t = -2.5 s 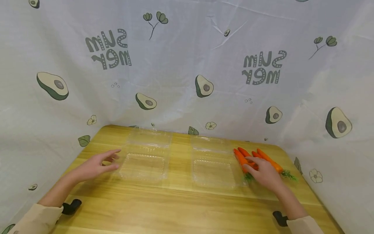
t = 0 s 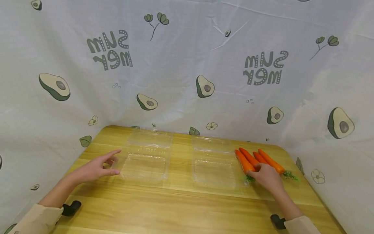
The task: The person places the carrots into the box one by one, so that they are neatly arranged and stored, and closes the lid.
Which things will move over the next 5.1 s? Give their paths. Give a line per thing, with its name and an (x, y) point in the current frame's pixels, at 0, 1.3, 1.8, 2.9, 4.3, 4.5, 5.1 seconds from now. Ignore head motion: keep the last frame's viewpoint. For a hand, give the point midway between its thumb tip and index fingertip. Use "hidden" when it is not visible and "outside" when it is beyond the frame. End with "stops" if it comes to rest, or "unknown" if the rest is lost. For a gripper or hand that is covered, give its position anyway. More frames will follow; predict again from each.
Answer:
orange carrot with green leaves: (244, 162) (244, 162) (245, 162) (249, 155) (247, 145) (246, 144) (237, 141)
right hand: (258, 172) (258, 177) (260, 175) (265, 163) (263, 155) (263, 155) (252, 150)

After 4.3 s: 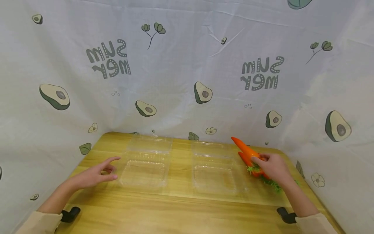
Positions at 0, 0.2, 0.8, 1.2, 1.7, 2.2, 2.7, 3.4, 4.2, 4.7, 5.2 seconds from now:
orange carrot with green leaves: (245, 150) (245, 149) (235, 146) (231, 145) (218, 140) (211, 138) (207, 138) (199, 137) (179, 141) (167, 146) (158, 151)
right hand: (262, 159) (262, 159) (251, 154) (248, 153) (234, 147) (227, 146) (224, 145) (215, 144) (196, 146) (183, 151) (174, 154)

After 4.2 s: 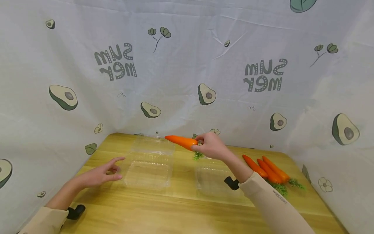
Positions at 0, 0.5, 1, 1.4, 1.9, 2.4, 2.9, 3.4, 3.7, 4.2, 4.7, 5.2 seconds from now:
orange carrot with green leaves: (183, 142) (171, 146) (162, 151) (155, 153) (151, 157) (148, 160) (147, 162) stops
right hand: (199, 147) (187, 151) (178, 154) (171, 156) (167, 158) (164, 162) (165, 165) (168, 166) (167, 166) (164, 163) (165, 163) (171, 161)

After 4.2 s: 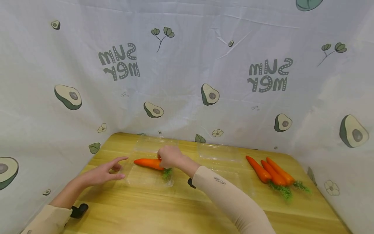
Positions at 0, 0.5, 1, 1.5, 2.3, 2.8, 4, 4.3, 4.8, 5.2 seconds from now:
right hand: (166, 163) (167, 163) (174, 161) (184, 158) (206, 157) (218, 156) (245, 154) (251, 156) (259, 160) (264, 163)

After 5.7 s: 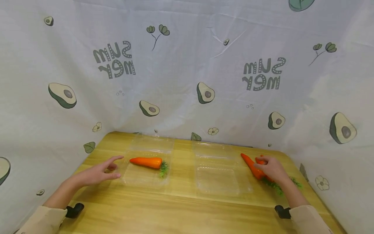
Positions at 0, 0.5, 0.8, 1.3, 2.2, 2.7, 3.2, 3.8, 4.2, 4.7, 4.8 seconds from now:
orange carrot with green leaves: (252, 166) (252, 166) (252, 166) (252, 166) (251, 165) (250, 164) (251, 165) (250, 162) (249, 158) (249, 154) (249, 153)
right hand: (264, 163) (267, 167) (268, 169) (268, 172) (267, 174) (266, 175) (266, 175) (266, 174) (266, 170) (265, 165) (265, 163)

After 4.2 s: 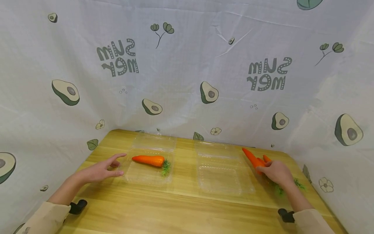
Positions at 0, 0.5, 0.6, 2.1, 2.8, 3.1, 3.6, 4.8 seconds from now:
orange carrot with green leaves: (254, 160) (253, 155) (253, 154) (237, 146) (219, 144) (213, 145) (202, 146) (181, 149)
right hand: (269, 171) (268, 166) (268, 164) (251, 154) (234, 152) (228, 152) (217, 153) (197, 155)

